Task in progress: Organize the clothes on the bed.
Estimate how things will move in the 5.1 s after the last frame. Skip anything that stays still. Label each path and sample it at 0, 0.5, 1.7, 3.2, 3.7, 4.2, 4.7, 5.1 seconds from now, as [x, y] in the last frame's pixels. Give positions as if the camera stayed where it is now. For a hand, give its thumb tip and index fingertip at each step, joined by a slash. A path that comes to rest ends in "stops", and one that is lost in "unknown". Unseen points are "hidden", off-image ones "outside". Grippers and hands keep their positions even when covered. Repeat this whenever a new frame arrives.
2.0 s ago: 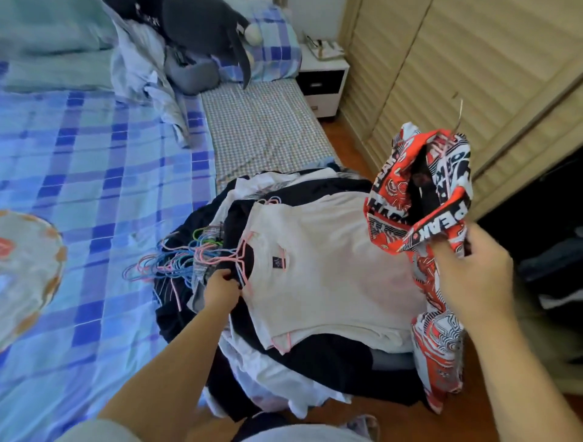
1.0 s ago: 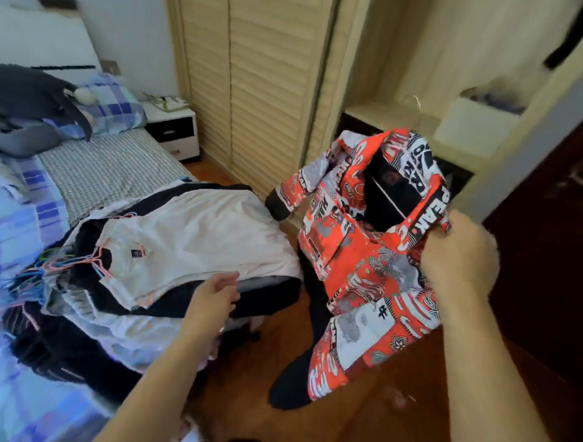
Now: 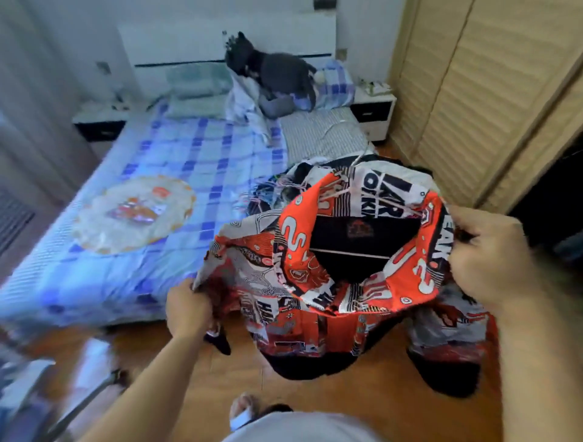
red patterned jacket on a hanger: [342, 314] [174, 235] [102, 242] [92, 243] [98, 261] [84, 256] [106, 243] [106, 243]
left hand: [198, 303]/[202, 300] [12, 269]/[20, 267] [73, 221]/[74, 222] [26, 261]/outside outside [67, 264]/[79, 253] [165, 206]/[173, 205] [229, 209]/[233, 210]
right hand: [433, 233]/[418, 200] [142, 139]/[141, 139] [107, 190]/[118, 185] [125, 237]/[133, 236] [131, 277]/[138, 283] [130, 253]/[127, 254] [204, 216]/[197, 211] [291, 220]/[284, 219]

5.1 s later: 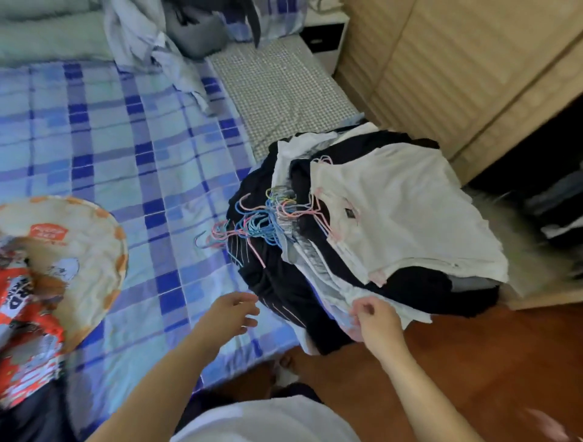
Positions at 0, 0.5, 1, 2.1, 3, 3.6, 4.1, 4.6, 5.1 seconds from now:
white sleeveless shirt on a pink hanger: [410, 214] [411, 216] [412, 212] [376, 25] [69, 381] [114, 340] [138, 266] [150, 288] [126, 290]
left hand: [250, 307]/[257, 304] [238, 320]/[241, 314] [250, 316]/[259, 311] [142, 185]/[163, 160] outside outside [42, 211]/[31, 212] [93, 384]/[93, 392] [103, 370]/[99, 371]
right hand: [362, 307]/[352, 308] [348, 251]/[346, 246] [357, 241]/[352, 237] unknown

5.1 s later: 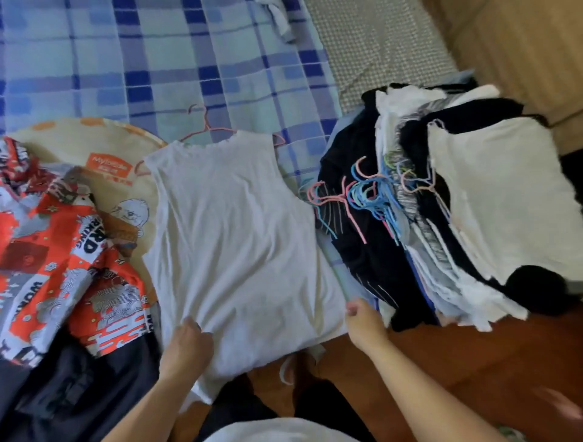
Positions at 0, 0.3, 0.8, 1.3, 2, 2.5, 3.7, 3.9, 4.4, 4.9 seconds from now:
white sleeveless shirt on a pink hanger: [241, 255] [283, 267] [283, 267] [283, 267] [283, 267] [283, 267] [283, 267] [283, 267] hidden hidden
white sleeveless shirt on a pale pink hanger: [506, 200] [506, 200] [579, 224] outside hidden hidden [266, 290] [239, 221] [244, 215] [228, 251]
left hand: [209, 333]/[204, 333] [329, 279]/[330, 282] [408, 327]/[409, 323] [433, 334]/[432, 327] unknown
right hand: [355, 310]/[348, 307] [453, 293]/[443, 290] [485, 253]/[482, 244] outside unknown

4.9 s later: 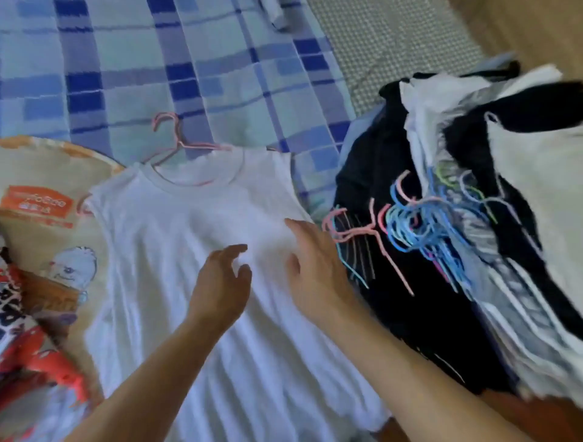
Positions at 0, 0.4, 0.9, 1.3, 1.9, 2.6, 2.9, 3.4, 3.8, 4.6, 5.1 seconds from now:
cream sleeveless shirt on a lavender hanger: [547, 191] [547, 191] outside outside outside hidden hidden outside [286, 380] [242, 258] [224, 252]
left hand: [253, 273]/[255, 251] [445, 434]/[464, 438] outside outside unknown
right hand: [309, 263]/[302, 229] outside outside outside unknown

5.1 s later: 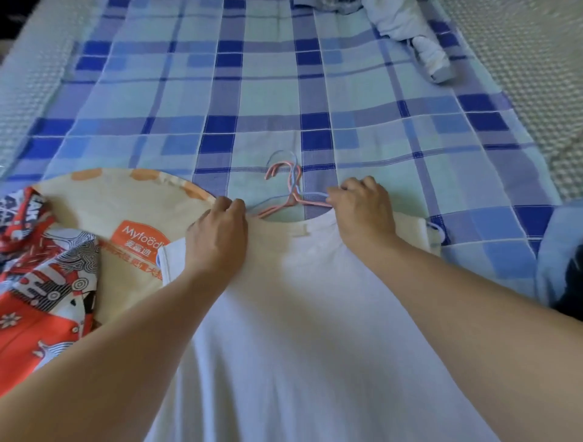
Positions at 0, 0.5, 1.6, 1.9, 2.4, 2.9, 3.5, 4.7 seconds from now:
cream sleeveless shirt on a lavender hanger: [305, 333] outside stops
left hand: [235, 220]/[235, 221] [272, 287]/[262, 250] unknown
right hand: [345, 206]/[336, 200] [353, 278]/[360, 226] unknown

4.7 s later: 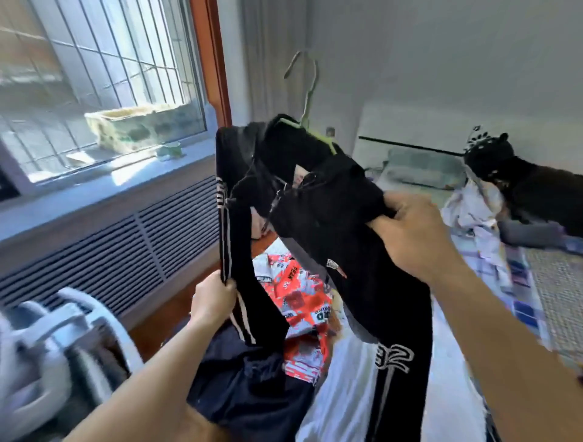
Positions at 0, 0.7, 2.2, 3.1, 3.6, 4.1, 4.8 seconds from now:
black and gray jacket on a green hanger: [332, 251] [263, 256] [260, 311] [318, 325] stops
left hand: [231, 281]/[233, 286] [247, 259]/[242, 264] [221, 320]/[218, 313] outside outside outside unknown
right hand: [374, 218]/[369, 226] [317, 196]/[314, 196] [300, 324]/[300, 326] outside outside outside unknown

